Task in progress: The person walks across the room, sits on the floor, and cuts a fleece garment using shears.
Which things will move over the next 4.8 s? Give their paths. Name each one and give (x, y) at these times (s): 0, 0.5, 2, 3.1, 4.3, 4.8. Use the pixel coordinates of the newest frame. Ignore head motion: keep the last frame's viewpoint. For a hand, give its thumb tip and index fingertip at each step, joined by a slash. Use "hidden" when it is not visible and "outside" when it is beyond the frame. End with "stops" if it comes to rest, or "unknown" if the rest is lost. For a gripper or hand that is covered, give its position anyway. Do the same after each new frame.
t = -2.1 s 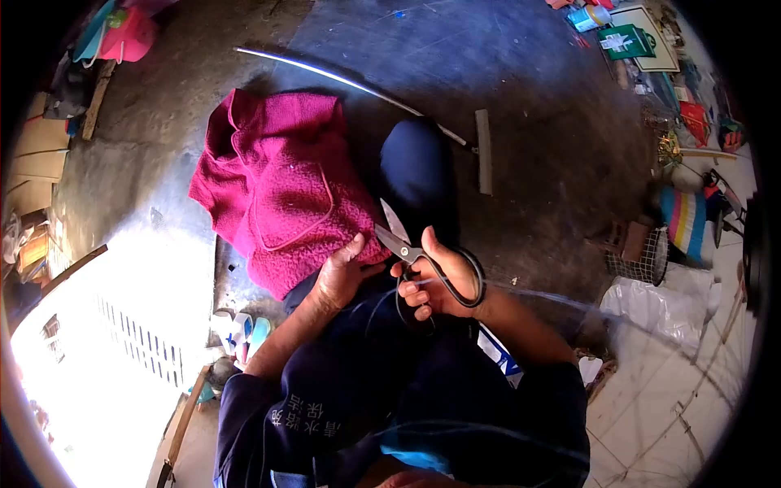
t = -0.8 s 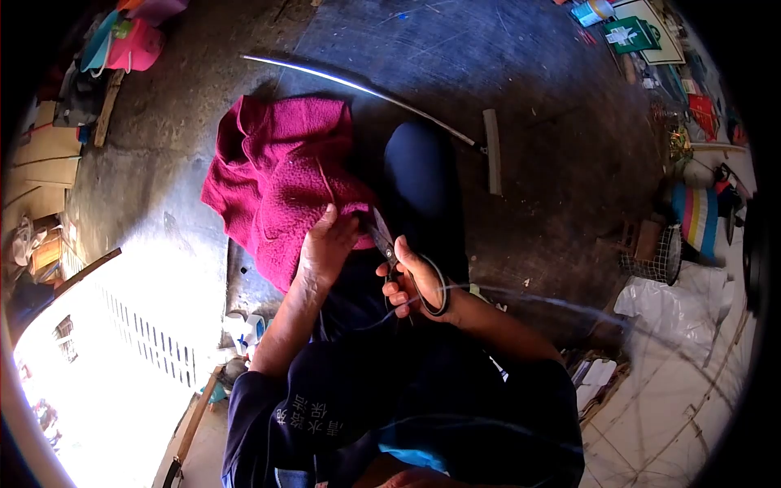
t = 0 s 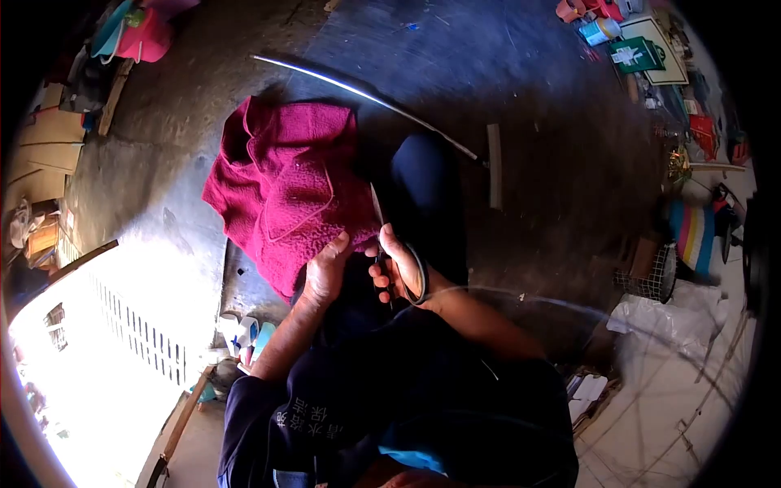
black-handled shears: (386, 238) (383, 230) (386, 241) (378, 228) (373, 219) (371, 216)
left hand: (339, 236)/(358, 227) (340, 241)/(347, 224) (332, 230)/(344, 218) (339, 239)/(352, 239) (349, 257)/(349, 253) (354, 262)/(350, 254)
right hand: (388, 226)/(370, 256) (393, 215)/(375, 246) (396, 227)/(382, 262) (378, 220)/(374, 250) (373, 207)/(368, 229) (370, 205)/(363, 226)

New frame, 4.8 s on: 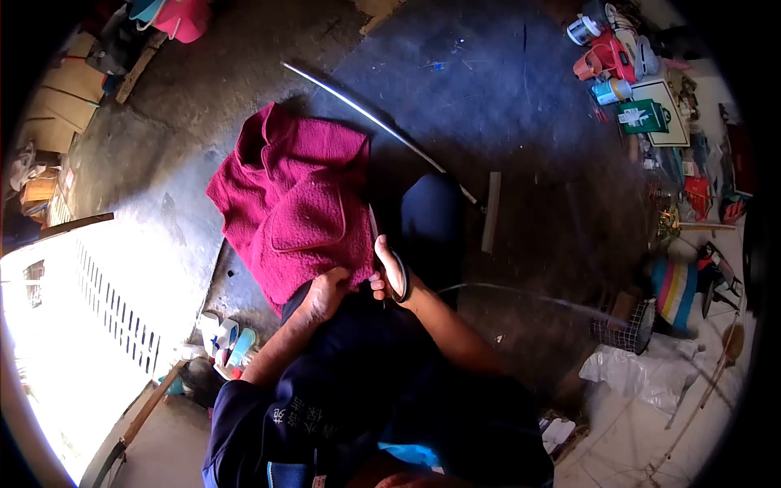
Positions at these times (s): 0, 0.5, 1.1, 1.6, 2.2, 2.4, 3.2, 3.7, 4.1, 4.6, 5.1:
magenta fleece garment: (295, 203) (285, 202) (291, 206) (293, 208) (295, 209) (297, 206) (284, 188) (245, 189) (143, 84) (266, 218) (296, 228)
black-handled shears: (381, 245) (381, 243) (380, 241) (380, 244) (374, 238) (377, 241) (379, 246) (379, 109) outside (436, 238) (442, 224)
left hand: (358, 285)/(354, 277) (352, 287)/(354, 282) (353, 295)/(347, 283) (353, 294)/(348, 286) (350, 293)/(347, 286) (344, 282)/(347, 280) (288, 224)/(300, 212) (185, 151)/(196, 138) (64, 117)/(76, 89) (248, 337)/(251, 318) (294, 318)/(280, 304)
right hand: (383, 235)/(370, 253) (381, 233)/(371, 257) (378, 233)/(371, 249) (385, 232)/(369, 256) (372, 231)/(363, 255) (373, 234)/(367, 256) (352, 265)/(378, 245) (362, 122)/(378, 108) outside (435, 241)/(437, 218) (447, 237)/(444, 211)

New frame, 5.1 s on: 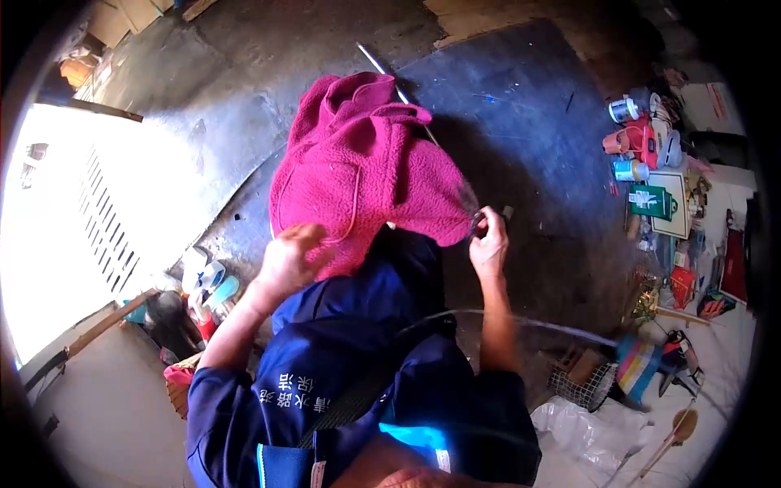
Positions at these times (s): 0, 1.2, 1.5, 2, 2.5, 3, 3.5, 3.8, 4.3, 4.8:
magenta fleece garment: (360, 177) (363, 172) (356, 168) (356, 166) (353, 166) (354, 167) (349, 166) (351, 166) (358, 164) (363, 159)
black-handled shears: (477, 221) (432, 276) (410, 250) (413, 243) (406, 230) (409, 229) (405, 216) (407, 221) stops
left hand: (331, 256)/(321, 239) (367, 255)/(367, 239) (369, 256)/(368, 242) (368, 258)/(368, 245) (368, 263)/(368, 249) (363, 265)/(362, 252) (359, 267)/(358, 254) (352, 265)/(351, 254) (380, 215)/(390, 189) (372, 206)/(383, 194)
right hand: (477, 234)/(483, 209) (430, 278)/(422, 282) (414, 247)/(399, 263) (418, 241)/(401, 252) (403, 227)/(400, 242) (405, 228)/(403, 245) (400, 213)/(401, 233) (403, 218)/(400, 239) (401, 223)/(402, 243) (398, 223)/(394, 241)

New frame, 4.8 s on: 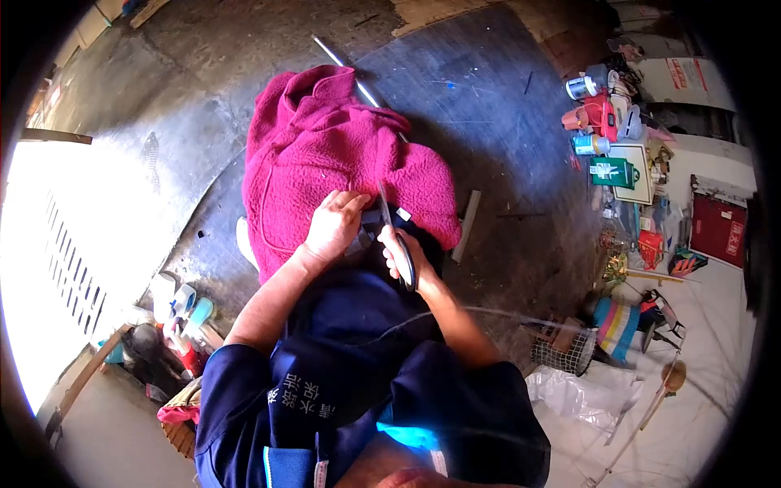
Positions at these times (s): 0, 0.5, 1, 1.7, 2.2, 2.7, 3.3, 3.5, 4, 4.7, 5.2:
magenta fleece garment: (342, 161) (338, 163) (331, 162) (334, 159) (333, 161) (331, 159) (340, 154) (346, 151) (340, 165) (341, 199) (352, 187)
black-handled shears: (390, 226) (387, 225) (383, 214) (382, 209) (382, 206) (383, 200) (410, 250) (435, 212) (454, 173) (459, 241) (451, 248)
left hand: (356, 211)/(367, 197) (359, 221)/(368, 203) (359, 222)/(367, 202) (356, 220)/(366, 205) (355, 220)/(366, 205) (356, 221)/(365, 205) (352, 214)/(360, 199) (353, 209)/(354, 195) (302, 162)/(295, 159) (299, 287)/(295, 283) (378, 261)/(382, 239)
right hand: (386, 226)/(382, 244) (384, 223)/(381, 246) (377, 210)/(384, 232) (379, 206)/(380, 228) (376, 201)/(375, 226) (377, 198)/(380, 222) (399, 261)/(412, 250) (425, 227)/(445, 207) (455, 186)/(465, 167) (461, 244)/(469, 228) (443, 256)/(453, 240)

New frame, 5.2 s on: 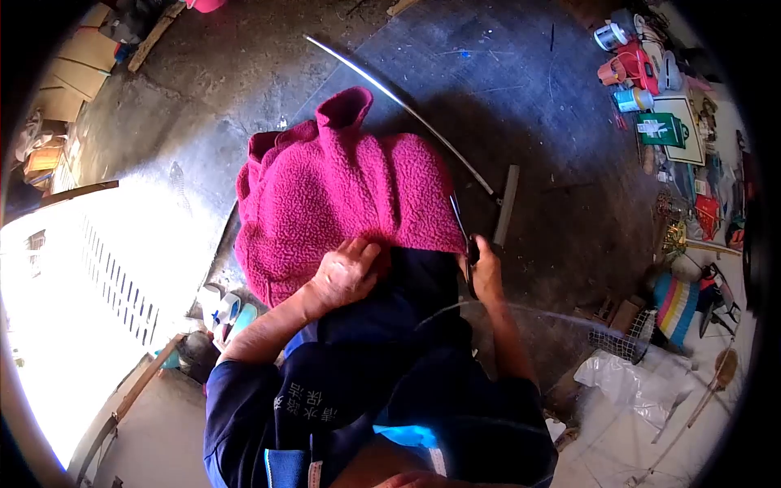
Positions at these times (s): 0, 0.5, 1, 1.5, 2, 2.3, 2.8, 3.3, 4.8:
magenta fleece garment: (344, 195) (335, 204) (324, 208) (322, 208) (322, 208) (332, 206) (334, 207) (337, 209) (331, 204)
black-handled shears: (470, 244) (429, 296) (413, 289) (402, 281) (410, 284) (413, 286) (402, 270) (402, 269) (393, 245)
left hand: (376, 272)/(376, 249) (363, 275)/(363, 263) (363, 280)/(365, 260) stops
right hand: (461, 254)/(473, 234) (423, 315)/(425, 305) (413, 297)/(406, 297) (397, 290)/(395, 291) (407, 291)/(414, 310) (415, 296)/(416, 310) (397, 281)/(394, 287) (396, 276)/(401, 292) (388, 252)/(390, 269)

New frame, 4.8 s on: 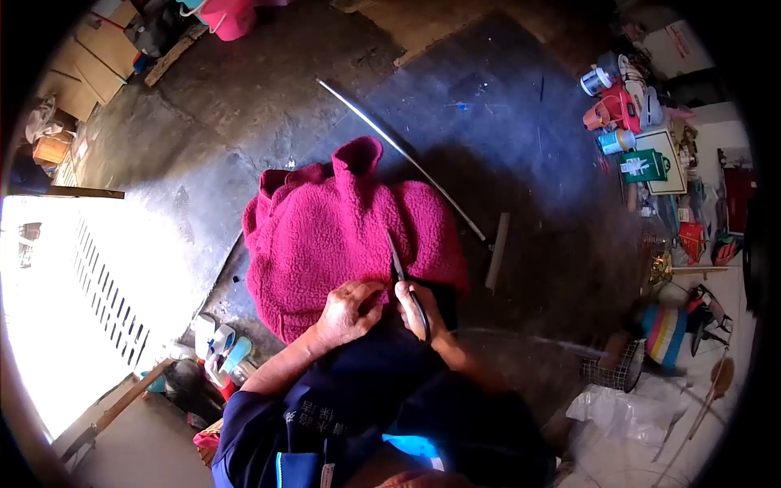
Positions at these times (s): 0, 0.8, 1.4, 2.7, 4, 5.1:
magenta fleece garment: (348, 238) (339, 243) (327, 249) (344, 250) stops
left hand: (378, 309)/(381, 286) (380, 314)/(385, 294) (377, 319)/(380, 297) (91, 223)/(71, 213) (299, 160)/(294, 140) (346, 193)/(341, 184)
right hand: (399, 284)/(398, 301) (389, 280)/(385, 293) (384, 275)/(381, 289) (391, 272)/(393, 290) (392, 273)/(388, 286) (391, 276)/(387, 285)

